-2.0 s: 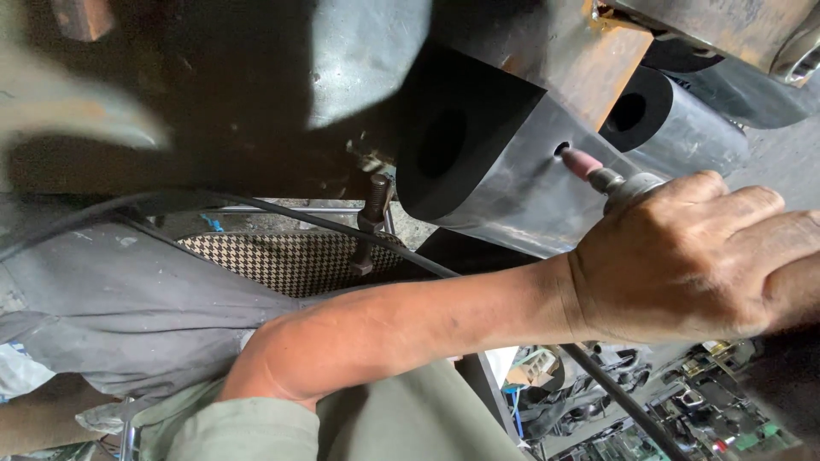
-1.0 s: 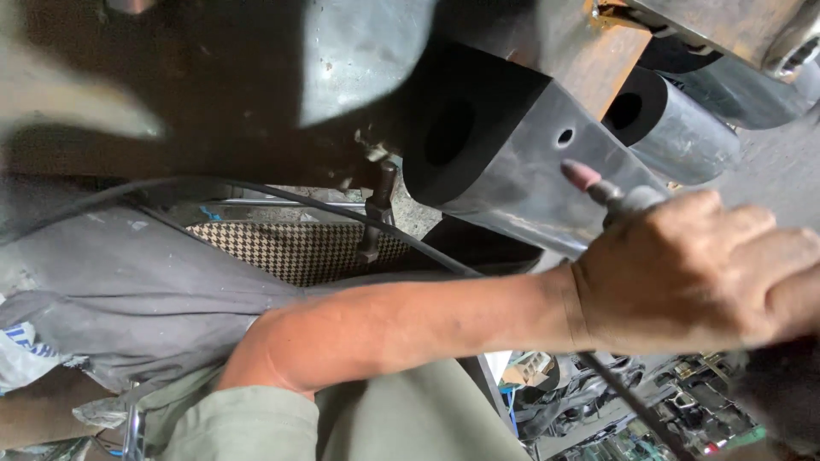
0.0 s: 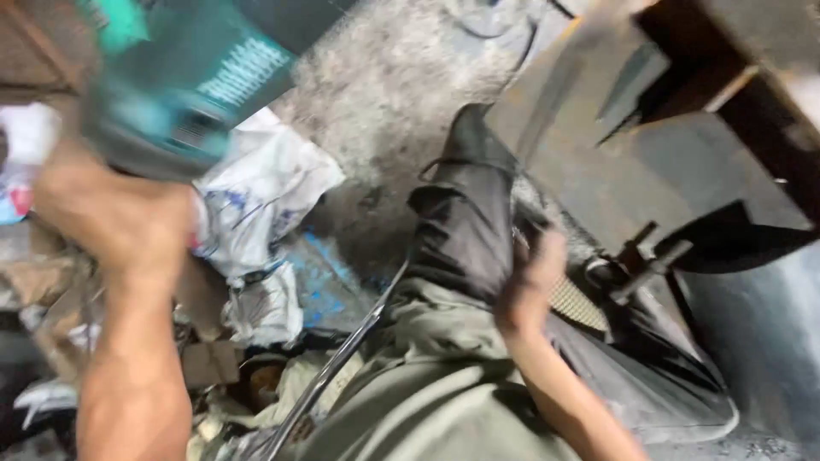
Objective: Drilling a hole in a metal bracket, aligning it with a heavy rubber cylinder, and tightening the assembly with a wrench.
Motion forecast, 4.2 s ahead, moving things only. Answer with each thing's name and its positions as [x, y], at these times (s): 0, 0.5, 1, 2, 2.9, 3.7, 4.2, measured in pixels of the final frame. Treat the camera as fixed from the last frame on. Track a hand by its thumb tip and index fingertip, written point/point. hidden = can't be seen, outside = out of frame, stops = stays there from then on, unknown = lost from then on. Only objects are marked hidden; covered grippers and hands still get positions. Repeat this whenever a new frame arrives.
teal corded die grinder: [211, 83] [58, 102] [193, 77] outside stops
black rubber cylinder with drilled holes: [756, 320] [756, 320] [756, 320] [756, 320] [746, 341] [730, 338] [736, 343]
left hand: [203, 158]/[156, 128] [86, 169]/[62, 161] [154, 120]/[143, 99] [287, 107]/[280, 95] [714, 279]/[689, 247] [674, 281]/[681, 253] [672, 284]/[694, 257]
right hand: [536, 245]/[522, 226] [396, 355]/[379, 317] [595, 375]/[599, 351] [594, 407]/[599, 391] [688, 395]/[713, 410] [652, 391]/[691, 397] [662, 394]/[693, 398]

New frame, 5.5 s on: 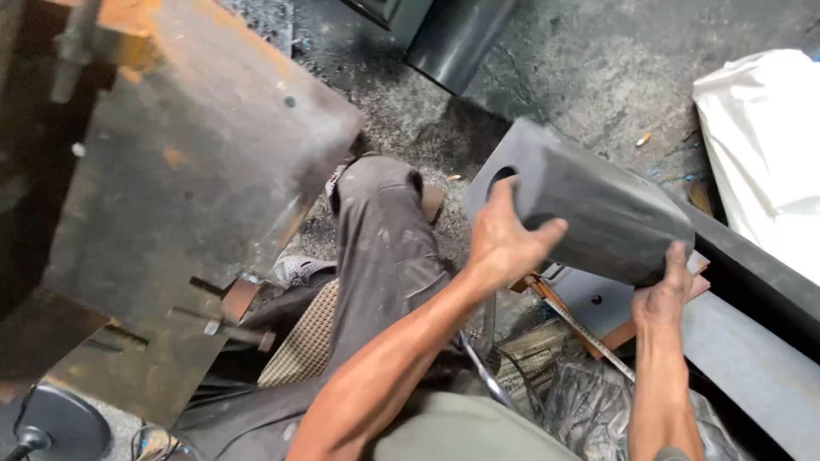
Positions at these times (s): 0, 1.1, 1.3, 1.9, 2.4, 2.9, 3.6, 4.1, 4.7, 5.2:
black rubber cylinder with drilled holes: [583, 205] [501, 70] [508, 53] [527, 27] stops
left hand: [558, 228]/[513, 179] [477, 156]/[466, 138] [486, 139]/[479, 127] [234, 434]/[217, 419] [264, 414]/[248, 399] outside outside unknown
right hand: [682, 246]/[683, 229] [521, 45]/[539, 1] [507, 86]/[519, 37] [431, 162]/[423, 146] [260, 305]/[253, 291] [317, 303]/[312, 283] [344, 282]/[339, 262] [329, 274]/[323, 254] [322, 268]/[315, 249] [333, 276]/[327, 254]

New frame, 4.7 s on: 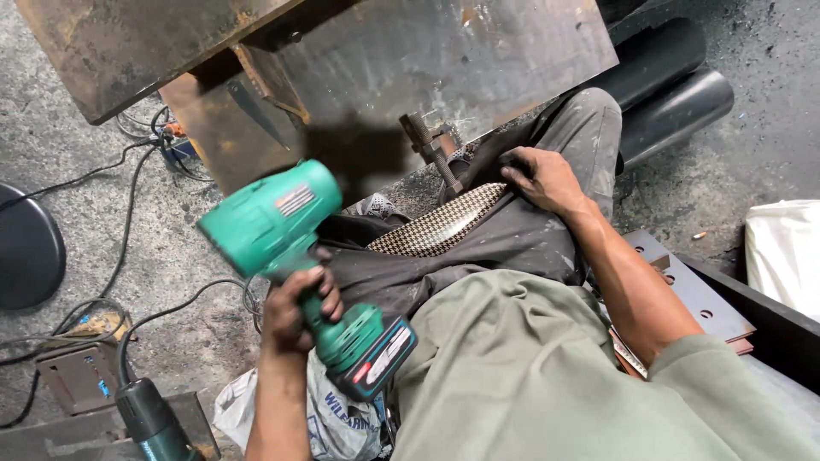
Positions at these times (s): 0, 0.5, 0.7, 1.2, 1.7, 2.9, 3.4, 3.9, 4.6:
green cordless impact wrench: [301, 269] [129, 362] outside outside outside hidden hidden hidden hidden
black rubber cylinder: outside outside outside outside outside outside outside [650, 20] [691, 97]
left hand: [309, 272]/[321, 263] [198, 333]/[225, 326] outside/[98, 450] outside [136, 450]/[133, 442] [587, 95]/[579, 83] [594, 20]/[572, 51] outside/[587, 20] [615, 83]/[596, 65]
right hand: [504, 171]/[504, 157] [505, 183]/[507, 168] [506, 174]/[511, 161] [553, 158]/[559, 145] [547, 158]/[552, 145] unknown

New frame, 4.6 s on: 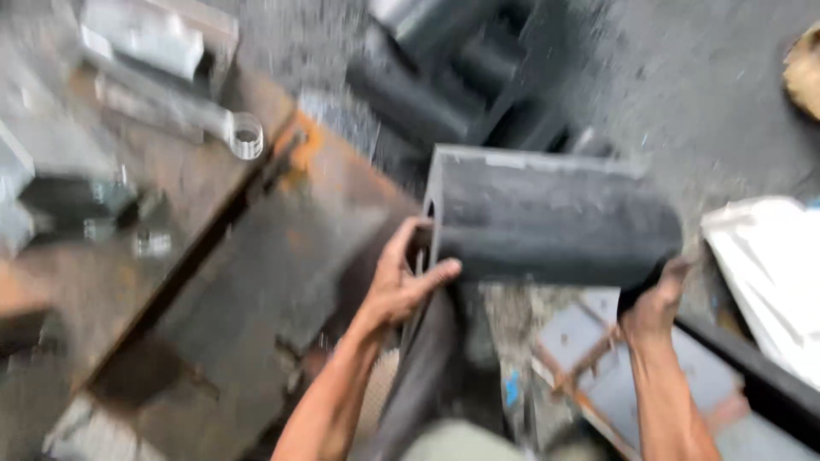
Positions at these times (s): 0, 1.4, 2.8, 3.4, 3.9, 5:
black rubber cylinder: [551, 218] [507, 298] [506, 276] [530, 286] [332, 286] [227, 283]
left hand: [455, 259]/[439, 226] [469, 357]/[443, 316] [438, 311]/[415, 286] [469, 331]/[445, 312] [250, 355]/[266, 340] [245, 342]/[272, 332]
right hand: [679, 264]/[649, 232] [624, 239]/[600, 226] [668, 266]/[647, 248] [685, 261]/[651, 233] [448, 198]/[439, 195] [311, 267]/[306, 233]

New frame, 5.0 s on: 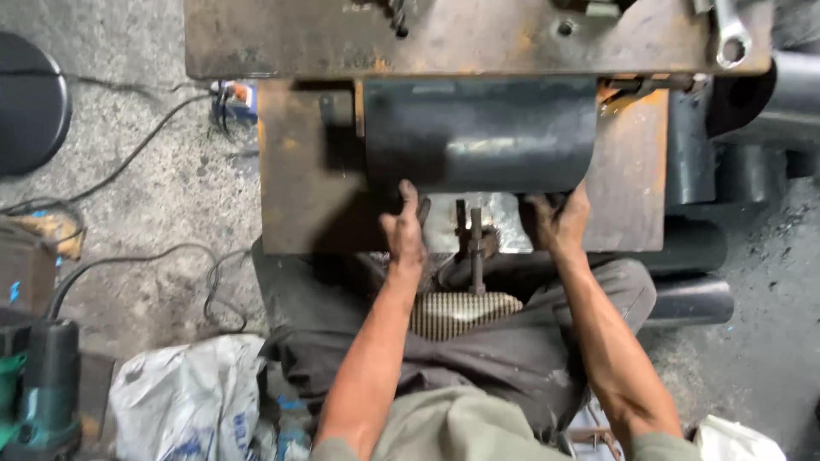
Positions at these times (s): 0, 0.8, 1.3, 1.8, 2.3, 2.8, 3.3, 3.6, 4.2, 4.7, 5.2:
black rubber cylinder: [480, 134] [477, 123] [467, 106] stops
galvanized metal bracket: hidden hidden hidden [655, 54] [589, 247] [531, 196] [518, 189] [513, 183] [472, 168] [476, 163] [476, 156]
left hand: [396, 186]/[397, 198] [400, 165]/[404, 162] [493, 260]/[480, 259] [490, 264]/[478, 264] [465, 321]/[454, 297] [479, 295]/[481, 279] [477, 205]/[503, 177] [446, 178]/[473, 139] [422, 198]/[432, 165] [477, 167]/[536, 155] [468, 166]/[532, 152]
right hand: [526, 190]/[556, 165] [589, 147]/[606, 127] unknown

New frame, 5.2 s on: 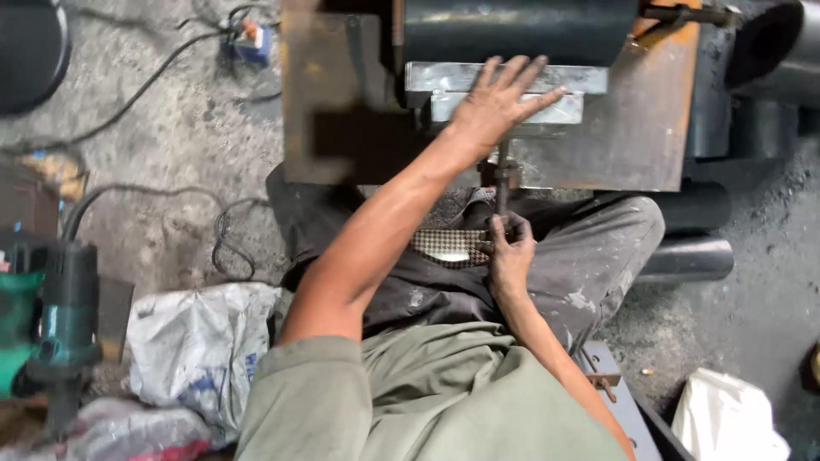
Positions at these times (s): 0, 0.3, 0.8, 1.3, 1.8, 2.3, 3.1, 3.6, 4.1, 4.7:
galvanized metal bracket: [506, 93] [503, 84] [508, 85] [504, 77] [501, 83] [501, 86] [499, 90] [498, 90] [498, 85] [504, 81]
left hand: [497, 107]/[566, 86] [490, 105]/[563, 80] [480, 130]/[546, 78] [484, 94]/[541, 66] [481, 90]/[544, 70] [478, 93]/[540, 74] [479, 98]/[542, 73] [483, 88]/[539, 72] [479, 91]/[538, 73] [477, 114]/[544, 66]
right hand: [496, 218]/[499, 214] [516, 210]/[488, 213] [552, 188]/[554, 188] [509, 203]/[487, 203] [514, 209]/[485, 215] [511, 213]/[479, 216] [513, 210]/[481, 210] [512, 209]/[485, 211] [508, 206]/[483, 212] [507, 202]/[482, 208]

